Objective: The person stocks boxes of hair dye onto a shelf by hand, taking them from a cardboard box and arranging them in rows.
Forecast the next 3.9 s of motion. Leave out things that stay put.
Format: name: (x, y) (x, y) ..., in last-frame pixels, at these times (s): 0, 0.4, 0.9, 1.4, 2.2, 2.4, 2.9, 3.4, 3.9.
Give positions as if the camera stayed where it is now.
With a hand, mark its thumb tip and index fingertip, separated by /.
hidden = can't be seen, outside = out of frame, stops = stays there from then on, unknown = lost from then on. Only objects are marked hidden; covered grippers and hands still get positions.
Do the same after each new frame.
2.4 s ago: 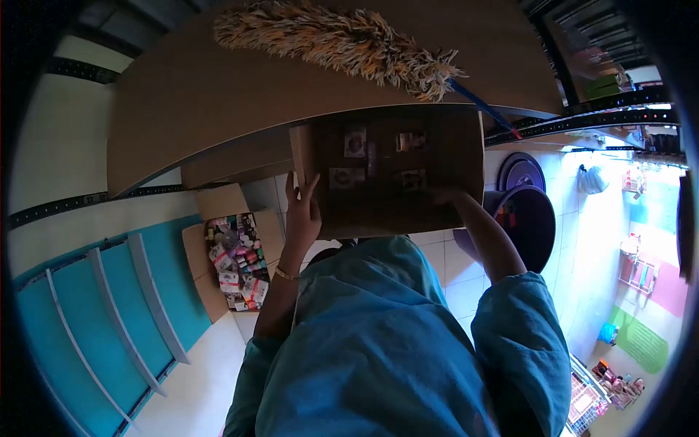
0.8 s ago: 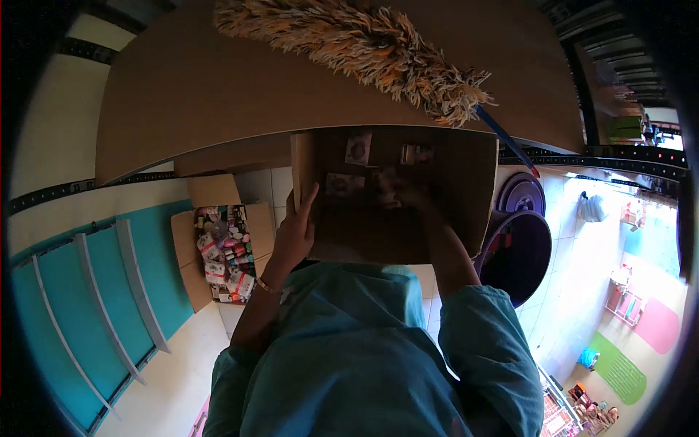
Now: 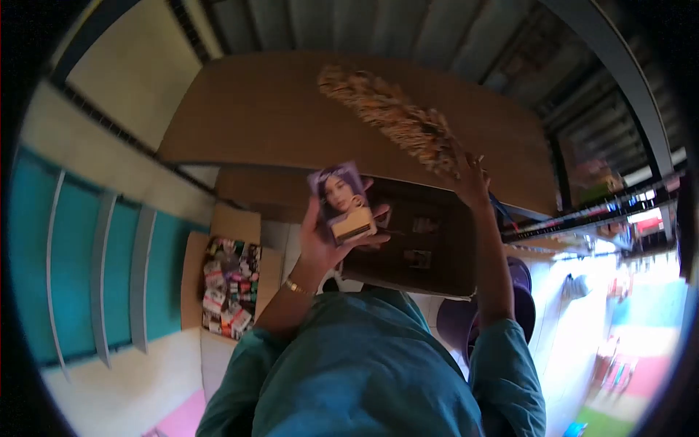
orange feather duster with blue handle: (402, 123) (310, 194) (350, 187) (363, 168) (372, 169) (384, 162) (335, 200) (409, 167) (366, 195)
purple hair dye box: (343, 203) (303, 204) (268, 204) (238, 204) (239, 189) (235, 196) (254, 197) (273, 198) (327, 186)
left hand: (309, 194)/(357, 179) (258, 197)/(294, 171) (271, 198)/(303, 179) (236, 200)/(279, 168) (251, 179)/(282, 150) (246, 181)/(283, 145) (256, 177)/(292, 154) (267, 188)/(308, 160) (287, 173)/(320, 160)
right hand: (448, 170)/(458, 144) (415, 276)/(406, 248) (432, 271)/(428, 256) (460, 278)/(456, 255) (434, 277)/(432, 258) (435, 277)/(435, 258) (427, 294)/(423, 275) (440, 271)/(443, 253) (436, 297)/(440, 268)

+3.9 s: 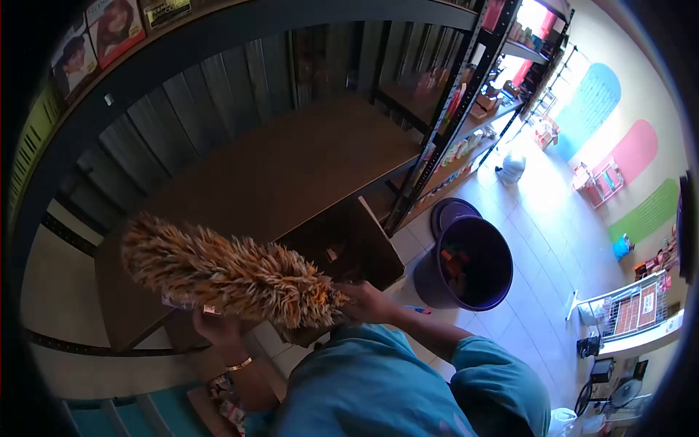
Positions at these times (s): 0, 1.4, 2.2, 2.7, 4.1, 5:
orange feather duster with blue handle: (246, 279) (356, 233) (295, 245) (276, 192) (284, 192) (284, 192)
purple hair dye box: (194, 303) (295, 250) (254, 281) (222, 262) outside outside
left hand: (187, 305)/(199, 280) (311, 229)/(297, 204) (238, 268)/(242, 249) (207, 264)/(209, 263) (93, 202)/(89, 183) (96, 232)/(90, 215)
right hand: (345, 309)/(328, 287) (410, 310)/(409, 283) (388, 287)/(380, 261) (320, 219)/(314, 199) outside outside

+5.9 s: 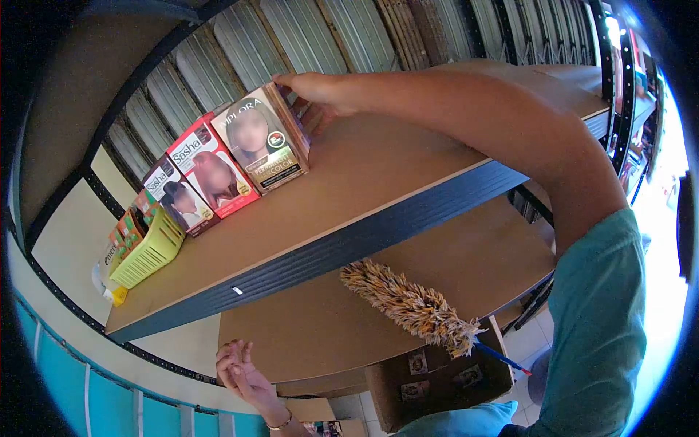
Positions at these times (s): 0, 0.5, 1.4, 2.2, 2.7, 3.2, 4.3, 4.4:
orange feather duster with blue handle: (417, 309) (417, 309) (417, 309) (417, 309) (417, 309) (381, 364) (439, 356) (461, 326)
purple hair dye box: hidden hidden (455, 350) (427, 409) (412, 398) hidden (385, 370) (387, 367)

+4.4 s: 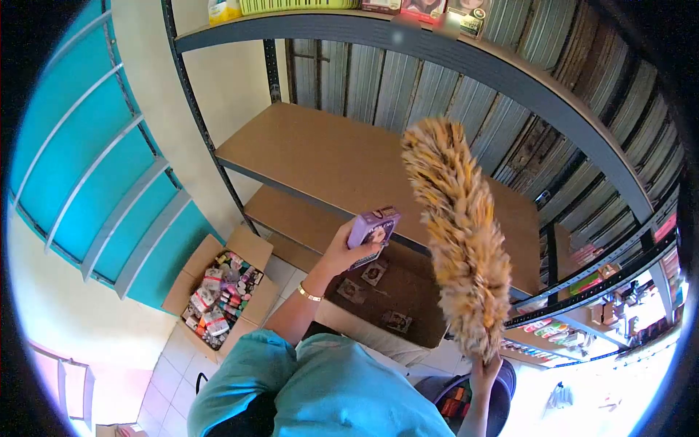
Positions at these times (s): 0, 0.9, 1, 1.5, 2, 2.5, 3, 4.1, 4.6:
orange feather duster with blue handle: (464, 240) (410, 239) (412, 239) (399, 244) (422, 232) (398, 253) (411, 234) (405, 241) (380, 217)
purple hair dye box: (372, 235) (353, 209) (355, 214) (342, 221) (349, 220) (346, 223) (359, 223) (344, 220) (336, 219)
left hand: (378, 246)/(378, 222) (340, 196)/(355, 202) (335, 195)/(359, 197) (333, 205)/(361, 192) (342, 209)/(359, 200) (334, 208)/(354, 204) (344, 213)/(363, 207) (335, 211)/(358, 211) (340, 209)/(353, 203)
right hand: (472, 354)/(477, 343) (429, 357)/(434, 349) (428, 355)/(434, 346) (431, 352)/(437, 337) (435, 350)/(439, 342) (443, 347)/(445, 337) (449, 343)/(450, 333) (436, 329)/(441, 318) (428, 324)/(436, 307)

